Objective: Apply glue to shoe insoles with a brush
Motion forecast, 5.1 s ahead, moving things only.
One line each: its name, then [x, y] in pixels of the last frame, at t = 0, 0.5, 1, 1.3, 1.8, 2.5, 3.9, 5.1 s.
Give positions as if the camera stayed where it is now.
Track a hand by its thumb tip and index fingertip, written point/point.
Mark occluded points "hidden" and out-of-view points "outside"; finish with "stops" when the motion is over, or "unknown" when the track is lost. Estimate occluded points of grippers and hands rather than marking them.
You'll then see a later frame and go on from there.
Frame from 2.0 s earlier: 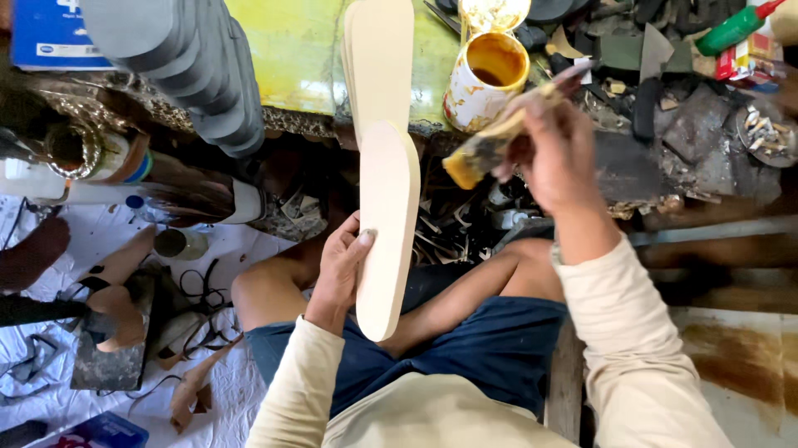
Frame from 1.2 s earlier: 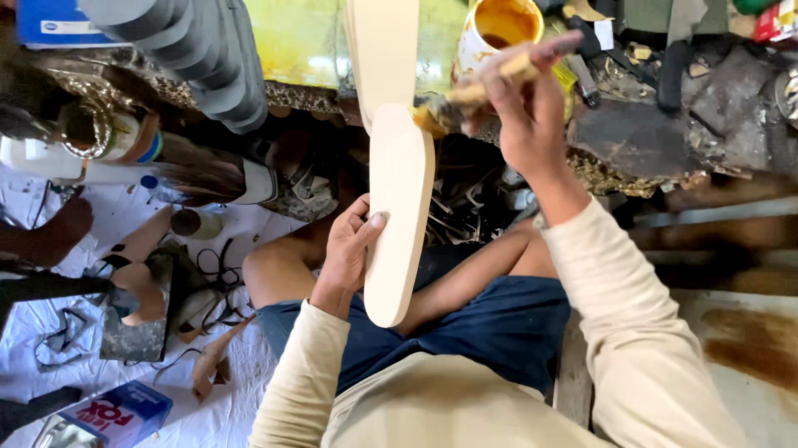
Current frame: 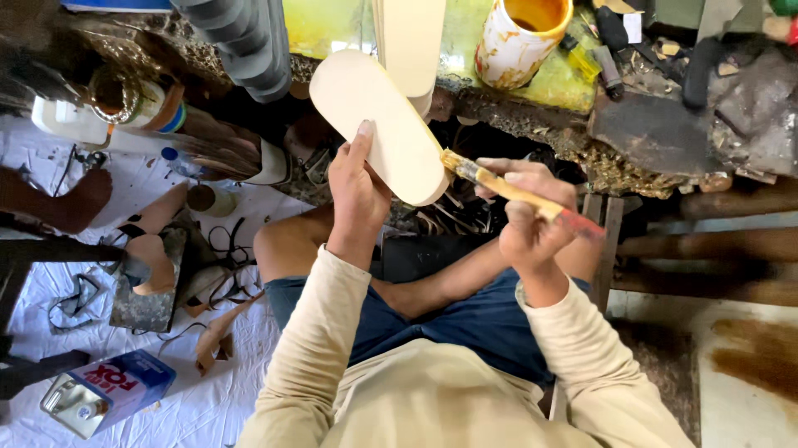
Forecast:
wooden glue brush with red tip: [519, 193] [509, 206] [527, 154] [498, 129] [509, 199] [550, 154] [553, 12] [553, 12]
cream foam insole: [379, 127] [371, 142] [362, 150] [377, 155] [354, 150] [350, 163] [615, 275] [622, 268]
left hand: [366, 120]/[370, 130] [355, 139]/[356, 141] [356, 152]/[352, 153] [366, 158]/[360, 155] [352, 154]/[343, 156] [361, 174]/[343, 167] [379, 245]/[377, 241] [396, 215]/[406, 208]
right hand: [514, 211]/[514, 185] [485, 206]/[501, 194] [529, 146]/[526, 145] [513, 122]/[513, 123] [498, 195]/[507, 194] [534, 151]/[547, 143] [633, 285]/[638, 290] [390, 92]/[415, 49]

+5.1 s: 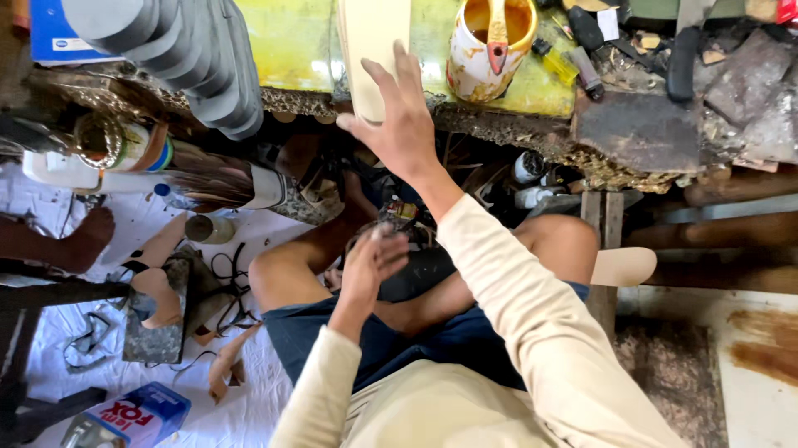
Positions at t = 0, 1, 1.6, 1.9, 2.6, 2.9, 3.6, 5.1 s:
wooden glue brush with red tip: [496, 25] outside [481, 12] [479, 54] [475, 161] [471, 194] [482, 204] [464, 257]
cream foam insole: [378, 45] [364, 220] [387, 226] [379, 245] [401, 235] [401, 231] [402, 192] [365, 155]
left hand: [375, 231]/[387, 221] [369, 244]/[354, 223] [374, 237]/[356, 200] [366, 251]/[356, 214] [388, 243]/[379, 208] [388, 235]/[380, 199] [383, 204]/[373, 170] [349, 180]/[328, 149]
right hand: [349, 113]/[368, 68] outside [492, 28]/[495, 27] unknown

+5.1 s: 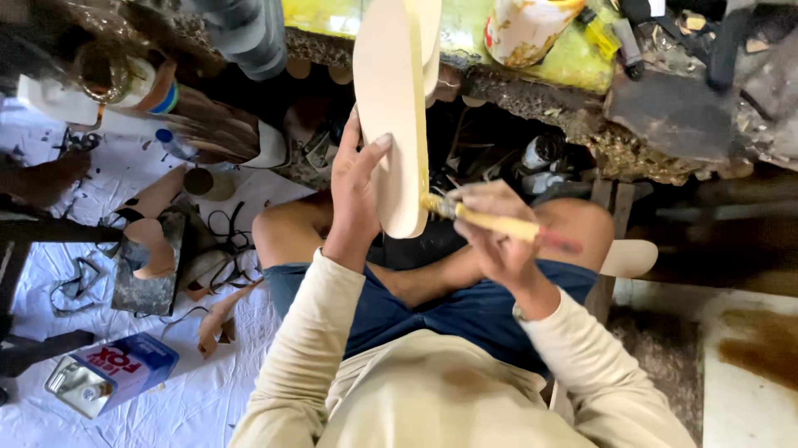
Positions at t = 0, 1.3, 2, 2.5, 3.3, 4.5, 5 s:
wooden glue brush with red tip: [499, 223] [594, 161] [493, 145] [527, 118] [514, 131] [492, 200] [522, 172]
cream foam insole: [393, 115] [343, 132] [430, 206] [426, 207] [424, 214] [402, 181] [376, 174]
left hand: [381, 135]/[359, 101] [350, 141]/[337, 128] [418, 227]/[404, 167] [421, 213]/[418, 184] [417, 203]/[408, 178] [381, 175]/[371, 159] [372, 225]/[370, 209]
right hand: [452, 220]/[464, 202] [556, 154]/[569, 146] [457, 180]/[489, 131] [502, 124]/[486, 127] [507, 121]/[482, 118] [476, 219]/[489, 179] [506, 174]/[490, 155]

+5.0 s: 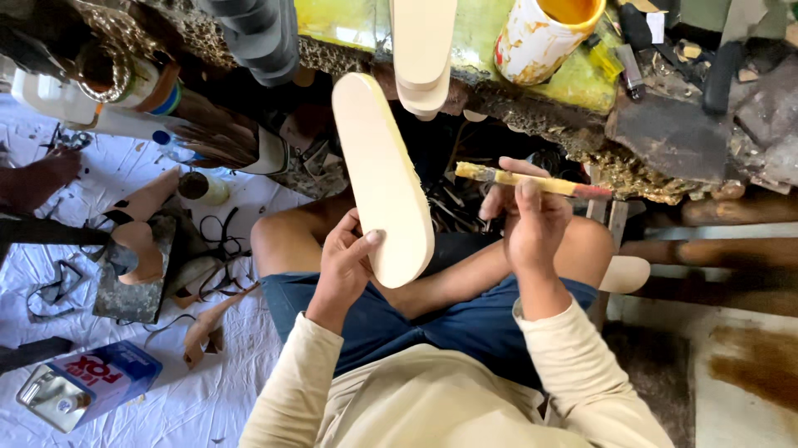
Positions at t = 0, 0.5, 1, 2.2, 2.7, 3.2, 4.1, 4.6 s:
wooden glue brush with red tip: [531, 182] [481, 259] [460, 246] [447, 308] hidden hidden [479, 135] [441, 267]
cream foam insole: [383, 180] [385, 184] [375, 177] [384, 174] [369, 194] [378, 182] [388, 184] [373, 177]
left hand: [377, 231]/[375, 216] [367, 232]/[374, 216] [363, 224]/[370, 206] [367, 224]/[378, 201] [373, 221]/[377, 200] [370, 206]/[378, 193] [375, 206]/[382, 193] [372, 189]/[373, 198]
right hand: [515, 183]/[499, 164] [444, 258]/[443, 253] [425, 217]/[435, 211] [422, 306]/[424, 275] unknown

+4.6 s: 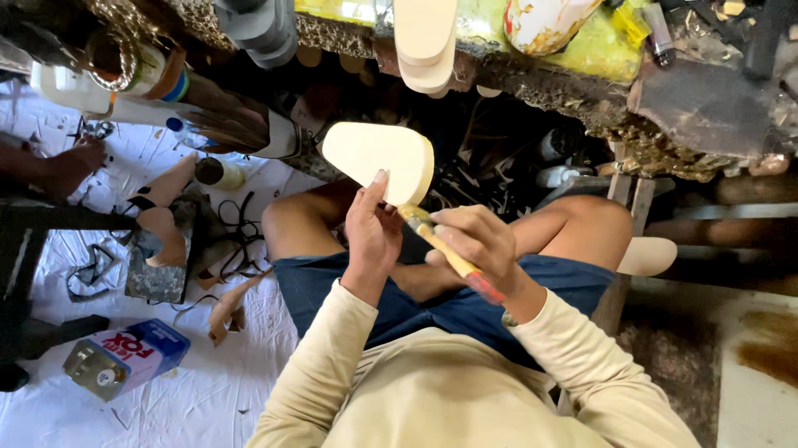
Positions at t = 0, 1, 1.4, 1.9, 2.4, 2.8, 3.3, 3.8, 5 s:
wooden glue brush with red tip: [451, 254] [520, 168] [497, 125] [571, 204] [502, 163] [511, 126] [544, 134] [510, 280] outside
cream foam insole: [382, 159] [390, 169] [397, 182] [367, 172] [414, 185] [436, 217] [426, 221] [400, 185] [717, 262]
left hand: [381, 172]/[382, 181] [394, 180]/[390, 181] [396, 196]/[393, 192] [391, 181]/[384, 181] [442, 251]/[454, 237] [414, 223]/[411, 197] [405, 220]/[409, 207] [385, 191]/[388, 186] [433, 220]/[426, 199]
right hand: [431, 248]/[441, 226] [505, 171]/[514, 156] [500, 130]/[491, 132] [549, 206]/[557, 200] [468, 181]/[494, 157] [491, 143]/[501, 117] [543, 133]/[521, 129] [510, 278]/[515, 274] [687, 291]/[713, 282]

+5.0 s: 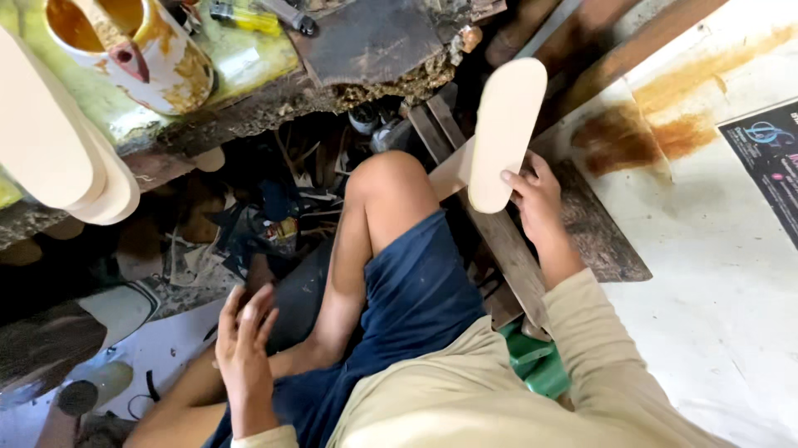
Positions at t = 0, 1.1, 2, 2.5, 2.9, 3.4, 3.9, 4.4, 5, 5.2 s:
cream foam insole: [504, 134] [442, 132] stops
cream foam insole: [35, 122] [35, 122] [35, 122] [35, 122] [35, 122] [130, 199] outside outside stops
cream foam insole: [110, 193] [110, 193] [110, 193] [110, 193] [76, 174] [32, 149] [84, 286] [103, 279] [130, 275] [138, 281]
left hand: [247, 307]/[240, 285] [248, 334]/[251, 320] [252, 335]/[253, 321] [251, 327]/[257, 324] [244, 315]/[244, 301] [97, 233]/[97, 212] [178, 345]/[156, 337] [211, 341]/[193, 326] [166, 328]/[179, 318] [178, 334]/[189, 324]
right hand: [501, 174]/[515, 149] [428, 153]/[449, 142] [433, 147]/[447, 138] [402, 152]/[410, 130] [46, 216]/[19, 153] [207, 281]/[198, 242] [83, 231]/[68, 196] [179, 295]/[204, 311] [178, 279]/[203, 293] [164, 243]/[182, 264]

